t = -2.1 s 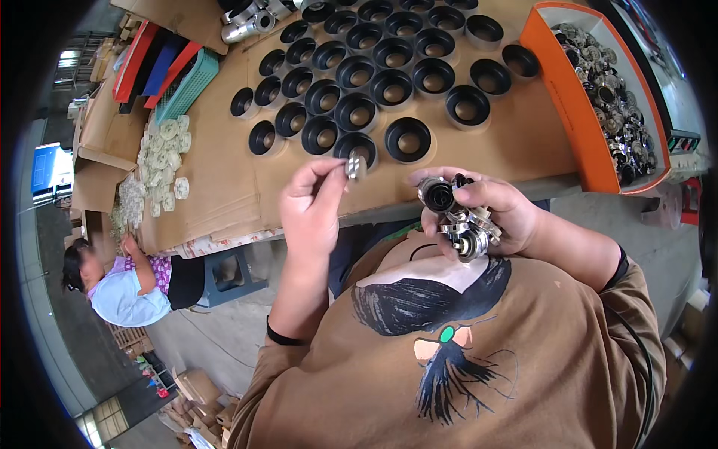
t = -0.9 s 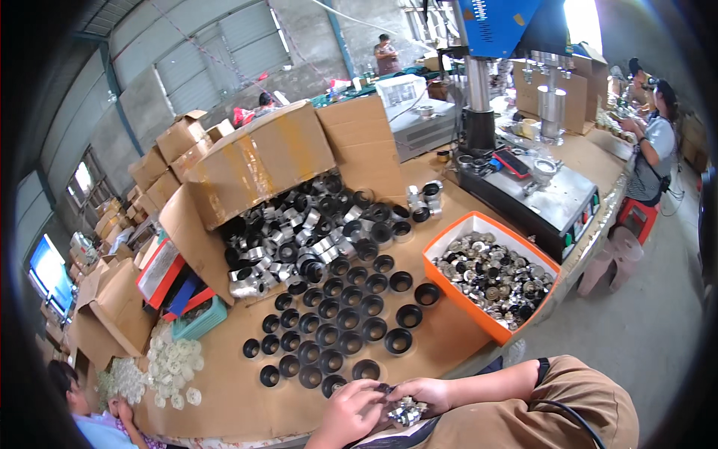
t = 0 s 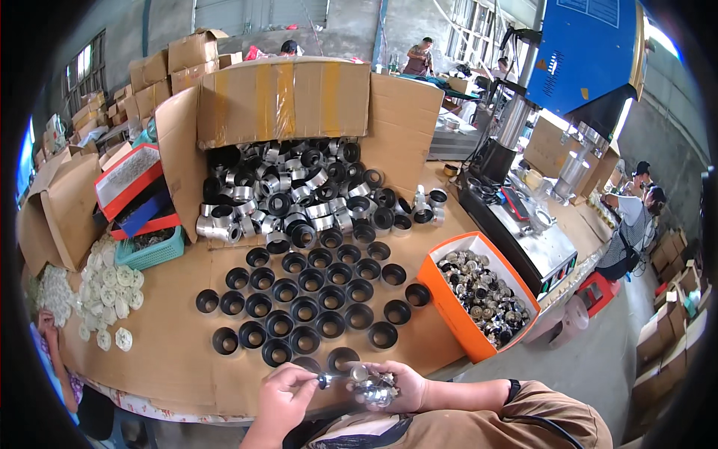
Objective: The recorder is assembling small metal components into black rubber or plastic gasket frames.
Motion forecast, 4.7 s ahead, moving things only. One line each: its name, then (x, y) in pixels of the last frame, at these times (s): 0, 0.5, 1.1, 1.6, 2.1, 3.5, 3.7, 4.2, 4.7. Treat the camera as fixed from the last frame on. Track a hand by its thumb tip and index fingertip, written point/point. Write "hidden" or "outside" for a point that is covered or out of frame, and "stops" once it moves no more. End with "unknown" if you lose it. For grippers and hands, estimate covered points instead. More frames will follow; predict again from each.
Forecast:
handful of small metal caps: (372, 388) (357, 387) (376, 387) (374, 393) (374, 390) (374, 396) (378, 395) stops
black-backed metal cap: (324, 382) (296, 370) (272, 350) (277, 350) hidden hidden hidden (285, 353) (285, 353)
black-backed metal cap: hidden hidden hidden hidden hidden (328, 362) (345, 358) stops
left hand: (316, 383)/(314, 378) (284, 373)/(281, 369) (254, 359)/(273, 349) (267, 352)/(265, 349) (275, 351)/(275, 349) (317, 359)/(317, 360) (339, 360)/(337, 355) (352, 373)/(354, 367) (350, 391)/(354, 382)
right hand: (373, 364)/(345, 365) (359, 362)/(327, 371) (384, 363)/(350, 369) (378, 365)/(346, 374) stops

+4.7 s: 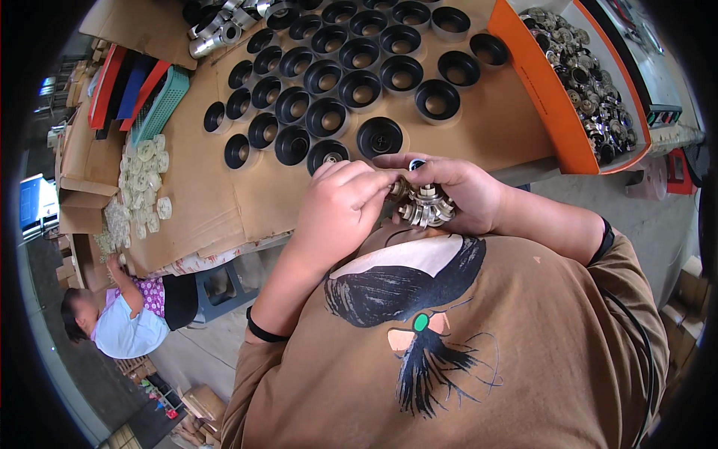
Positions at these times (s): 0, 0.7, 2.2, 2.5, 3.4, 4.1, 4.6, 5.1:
silver stemmed metal cap: (397, 187) (328, 122) stops
silver stemmed metal cap: hidden hidden hidden hidden (394, 188) (403, 168) (225, 139) (265, 132)
left hand: (384, 190)/(390, 177) (323, 120)/(317, 119) (289, 101)/(287, 101) (296, 107)/(291, 107) (380, 192)/(391, 177) (394, 183)/(392, 168) (217, 144)/(229, 135) (263, 129)/(259, 132)
right hand: (412, 170)/(379, 165) (417, 163)/(388, 174) (413, 166)/(383, 176) (418, 165)/(387, 170) (401, 190)/(377, 194) (410, 150)/(383, 183) (416, 188)/(388, 181) (412, 199)/(389, 185)

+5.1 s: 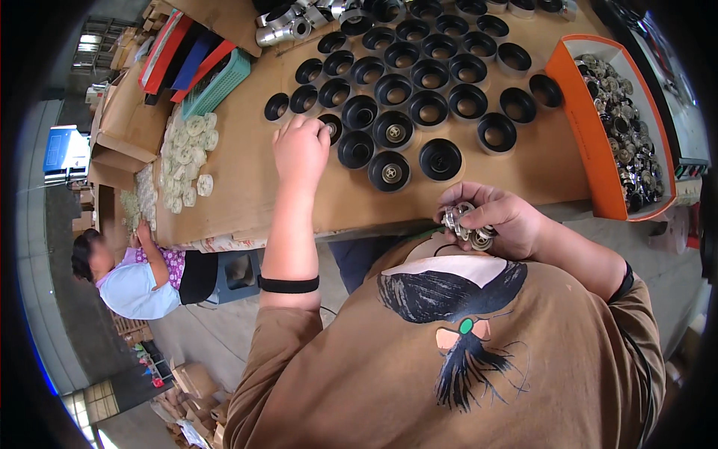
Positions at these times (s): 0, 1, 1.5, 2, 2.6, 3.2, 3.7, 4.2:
handful of small metal caps: (468, 226) (484, 220) (475, 213) (480, 214) (478, 220) (475, 211) (474, 210) (466, 209)
silver stemmed metal cap: hidden (463, 196) (403, 174) (296, 145) (302, 145) stops
silver stemmed metal cap: hidden hidden (467, 194) (468, 199) (453, 194) (430, 168) (282, 98) (272, 105)
left hand: (326, 127)/(321, 129) (446, 205)/(452, 193) (393, 177)/(404, 171) (292, 145)/(289, 145) (429, 197)/(434, 184) (423, 182)/(428, 174) (279, 100)/(279, 100) (278, 107)/(272, 107)
right hand: (465, 219)/(444, 203) (478, 187)/(452, 174) (470, 186)/(453, 183) (471, 195)/(457, 190) (471, 186)/(457, 181) (469, 185)/(452, 180) (467, 197)/(452, 184) (462, 195)/(452, 184)

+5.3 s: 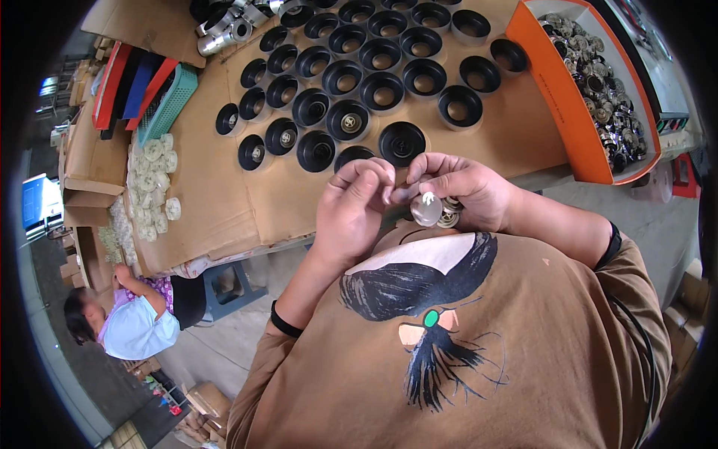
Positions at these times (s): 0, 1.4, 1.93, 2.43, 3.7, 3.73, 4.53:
black-backed metal cap: (426, 208) hidden (287, 92) stops
silver stemmed metal cap: hidden (433, 185) (431, 185) (354, 156) (259, 106) stops
silver stemmed metal cap: (448, 217) (446, 210) (447, 206) (444, 206) (442, 195) (441, 196) (371, 105)
left hand: (377, 179)/(385, 180) (280, 92)/(278, 89) (381, 149)/(382, 136) (347, 157)/(362, 149) (376, 150)/(378, 142) (393, 168)/(397, 158) (356, 111)/(373, 94)
right hand: (421, 187)/(413, 179) (436, 194)/(414, 176) (444, 193)/(403, 160) (448, 193)/(403, 162) (457, 119)/(406, 142) (456, 119)/(406, 144) (485, 129)/(435, 136)

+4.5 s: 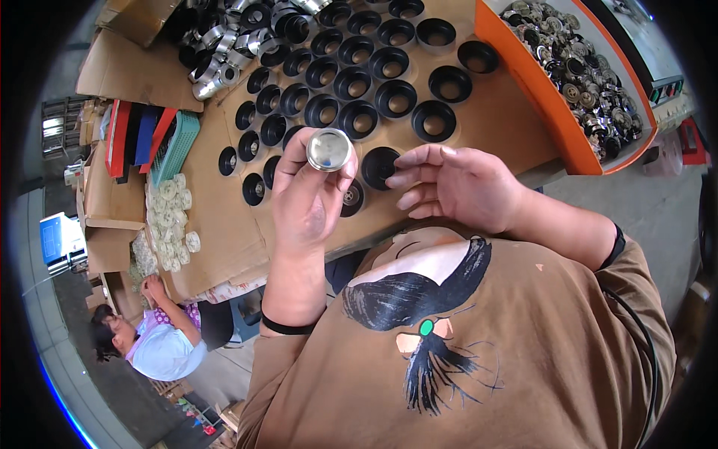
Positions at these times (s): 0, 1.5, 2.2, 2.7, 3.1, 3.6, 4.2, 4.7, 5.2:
silver stemmed metal cap: (329, 149) (328, 115) stops
handful of small metal caps: hidden (571, 100) (598, 62) (541, 131) (499, 166) (495, 164) (496, 167) (499, 182) (501, 193)
black-backed metal cap: hidden hidden hidden hidden (498, 178) (484, 175) (428, 141) (430, 122) (444, 127)
left hand: (316, 158)/(331, 138) (326, 196)/(321, 185) (326, 210)/(322, 198) (455, 185)/(482, 169) (475, 201)/(497, 185) (470, 201)/(486, 184) (424, 145)/(434, 139) (429, 125)/(423, 123) (485, 183)/(492, 165)
right hand: (448, 146)/(404, 160) (589, 133)/(569, 78) (591, 69)/(587, 51) (543, 96)/(514, 92) (494, 138)/(476, 147) (490, 135)/(477, 145) (492, 139)/(480, 146) (495, 158)/(483, 160) (490, 160)/(478, 158)

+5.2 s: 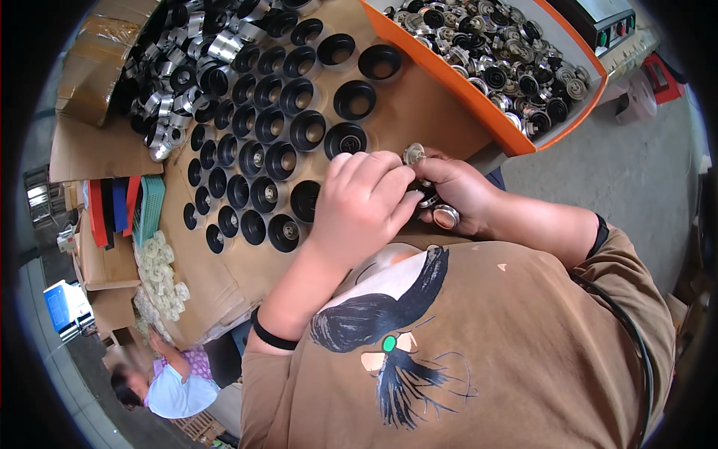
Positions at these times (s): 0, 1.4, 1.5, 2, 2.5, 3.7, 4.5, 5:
silver stemmed metal cap: hidden (409, 168) (406, 170) (389, 179) (340, 126) (359, 105) stops
black-backed metal cap: hidden hidden hidden hidden (415, 174) (391, 178) (271, 125) (268, 126)
left hand: (407, 193)/(405, 174) (316, 133)/(313, 127) (323, 133)/(323, 121) (378, 179)/(382, 171) (326, 118)/(339, 117) (374, 175)/(381, 166) (263, 131)/(263, 128) (272, 125)/(268, 120)
right hand: (411, 166)/(401, 166) (403, 184)/(396, 180) (402, 188)/(394, 182) (397, 198)/(391, 193) (418, 147)/(406, 163) (401, 178)/(402, 183) (424, 164)/(407, 171) (411, 145)/(398, 184)

